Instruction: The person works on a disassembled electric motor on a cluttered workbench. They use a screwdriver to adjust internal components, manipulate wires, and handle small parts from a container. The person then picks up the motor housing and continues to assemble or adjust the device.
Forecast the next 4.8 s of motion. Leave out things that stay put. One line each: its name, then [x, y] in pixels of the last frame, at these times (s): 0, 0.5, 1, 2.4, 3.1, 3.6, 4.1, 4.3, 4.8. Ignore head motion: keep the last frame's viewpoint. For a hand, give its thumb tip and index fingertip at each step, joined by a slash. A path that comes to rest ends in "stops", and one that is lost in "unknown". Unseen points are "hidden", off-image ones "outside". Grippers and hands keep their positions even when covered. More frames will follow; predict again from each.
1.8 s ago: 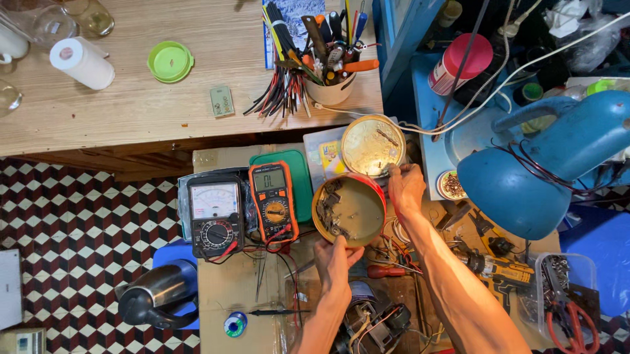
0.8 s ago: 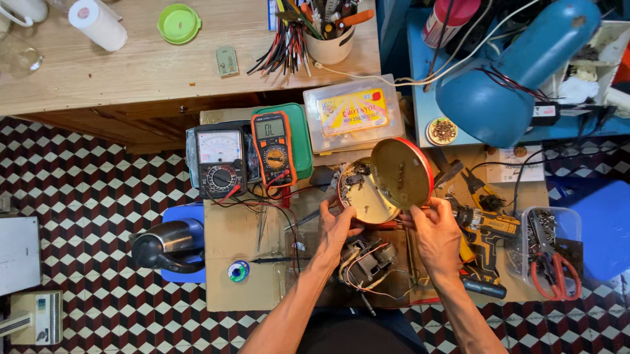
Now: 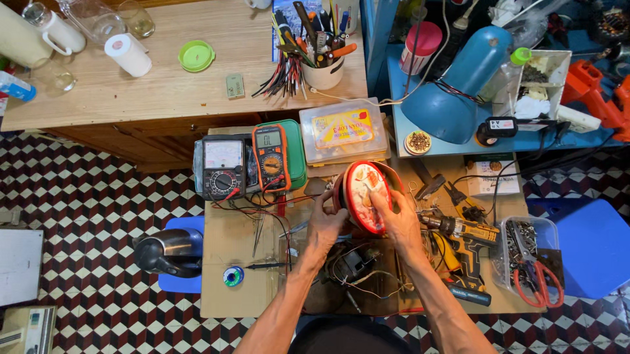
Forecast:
round red metal tin: [352, 195] [355, 200] [365, 210] [393, 263] [385, 216] [344, 141] [352, 150] stops
red-rimmed patterned tin lid: [369, 198] [372, 197] [366, 207] [390, 258] [386, 213] [344, 133] [351, 142] stops
bare electric motor with wires: [352, 265] [352, 265] [352, 265] [352, 265] [352, 265] [352, 265] [352, 265] [341, 285] [352, 228]
left hand: [347, 206]/[335, 193] [337, 211]/[329, 195] [331, 207]/[334, 200] [367, 212]/[364, 210] [362, 215]/[354, 207] [331, 134]/[325, 142] [355, 313]/[347, 251] [332, 302]/[329, 250] [355, 249]/[338, 207]
right hand: [376, 196]/[390, 189] [396, 194]/[399, 192] [386, 206]/[390, 191] [419, 233]/[410, 221] [423, 201]/[415, 196] [446, 277]/[451, 273] [379, 315]/[383, 273] [386, 309]/[388, 306] [443, 295]/[432, 287]

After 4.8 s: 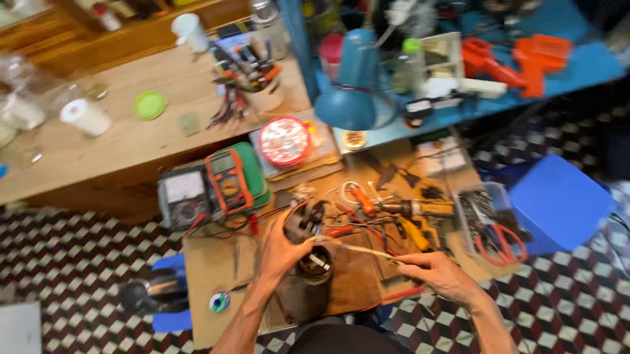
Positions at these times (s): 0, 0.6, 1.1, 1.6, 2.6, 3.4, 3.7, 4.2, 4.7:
bare electric motor with wires: [304, 222] [306, 145] [299, 145] [285, 149] stops
crumpled stained rag: [303, 193] [303, 193] [303, 193] [303, 193] [307, 198] [289, 238] [318, 253] [300, 213] [313, 211]
left hand: [312, 241]/[291, 207] [313, 169]/[298, 133] [311, 170]/[285, 120] [262, 275]/[274, 267] [260, 296]/[267, 294] [285, 225]/[299, 230] [311, 246]/[324, 237] [312, 204]/[313, 215] [326, 208]/[316, 202]
right hand: [397, 267]/[391, 262] [373, 188]/[369, 176] [406, 259]/[427, 242] [429, 257]/[399, 250] [303, 198]/[305, 190] [294, 244]/[294, 228] [318, 228]/[326, 212] [366, 276]/[383, 267] [364, 326]/[383, 321]

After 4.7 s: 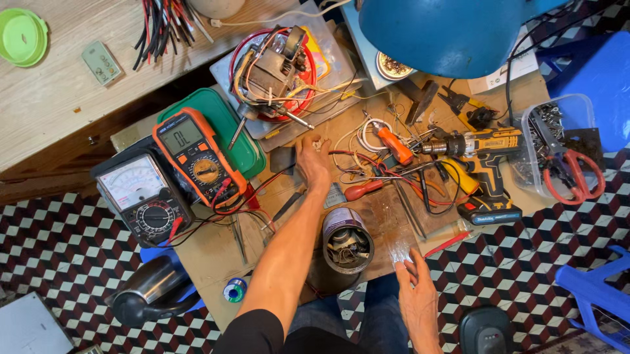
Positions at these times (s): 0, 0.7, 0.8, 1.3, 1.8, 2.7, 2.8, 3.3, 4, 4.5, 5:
open metal can of parts: [348, 243] [348, 243] [348, 243] [348, 243] [349, 249] [221, 254] hidden hidden hidden hidden hidden
left hand: [330, 138]/[316, 133] [332, 133]/[328, 131] [332, 135]/[328, 131] [346, 140]/[332, 133] [302, 209]/[297, 191] [244, 220]/[245, 213] [271, 209]/[272, 204] outside/[592, 348] [577, 339]/[554, 330] [538, 353]/[517, 340] outside
right hand: [400, 265]/[415, 251] [387, 261]/[401, 244] [386, 260]/[399, 244] [391, 268]/[403, 254] [351, 243]/[357, 221] [364, 253]/[375, 227] [392, 258]/[391, 237] outside outside outside outside

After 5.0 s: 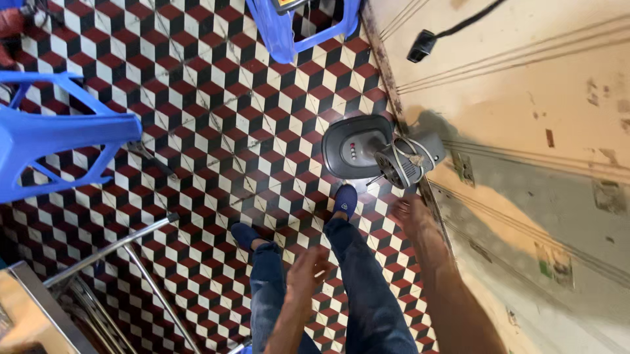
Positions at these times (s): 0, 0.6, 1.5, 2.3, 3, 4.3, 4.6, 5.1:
gray bladeless table fan with wrapped cord: [386, 154] [391, 157] [133, 274] outside outside outside outside outside
left hand: [313, 250]/[322, 250] [386, 183]/[383, 180] outside outside outside outside outside outside
right hand: [402, 186]/[399, 194] [445, 127]/[420, 127] outside outside outside outside outside outside

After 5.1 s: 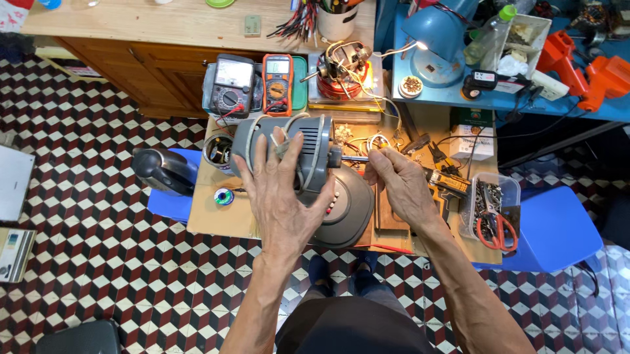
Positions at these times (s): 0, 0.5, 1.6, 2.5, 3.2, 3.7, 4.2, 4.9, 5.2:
gray bladeless table fan with wrapped cord: [303, 175] [298, 180] [275, 185] [296, 169] [292, 179] stops
white plastic jar with red label: outside outside outside outside outside outside [397, 20] [479, 68] [413, 214]
pink jar lid: outside outside outside outside outside outside [401, 4] [512, 58] [425, 201]
left hand: [332, 183]/[296, 135] [326, 195]/[284, 152] [372, 192]/[369, 183] [242, 205]/[234, 198] [259, 183]/[235, 160] [315, 209]/[298, 193] unknown
right hand: [375, 154]/[368, 174] [365, 182]/[366, 177] [393, 187]/[392, 171] [338, 187]/[342, 182] [378, 205]/[393, 188] outside [404, 26]/outside [483, 74]/[499, 62] [410, 200]/[427, 188]

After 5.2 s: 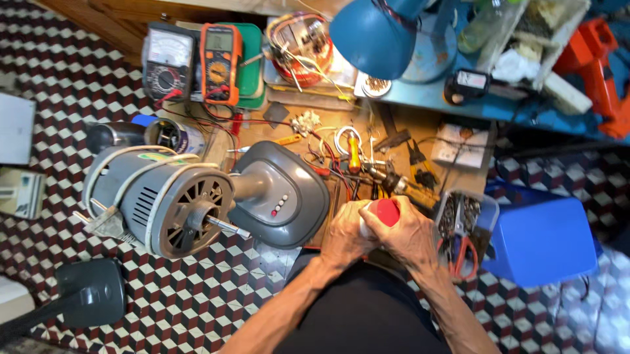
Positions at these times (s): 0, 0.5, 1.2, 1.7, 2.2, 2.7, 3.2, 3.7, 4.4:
white plastic jar with red label: [372, 222] [360, 222] [346, 204] [340, 204] [311, 207] [292, 218] [302, 221] [308, 216] [310, 219]
pink jar lid: [386, 211] [375, 223] [505, 145] [559, 31] [558, 28] [557, 24] stops
left hand: [379, 235]/[374, 198] [361, 240]/[360, 206] [355, 225]/[344, 189] [352, 218]/[340, 186] [327, 218]/[304, 192] [308, 228]/[281, 205] [316, 227]/[289, 202] [323, 224]/[298, 198] [324, 227]/[300, 200]
right hand: [362, 214]/[389, 199] [368, 225]/[389, 206] [485, 140]/[520, 126] [534, 27]/[608, 3] [376, 214]/[375, 208] [346, 197]/[349, 189] [368, 157]/[376, 154] [367, 163]/[375, 161] [373, 144]/[381, 143]

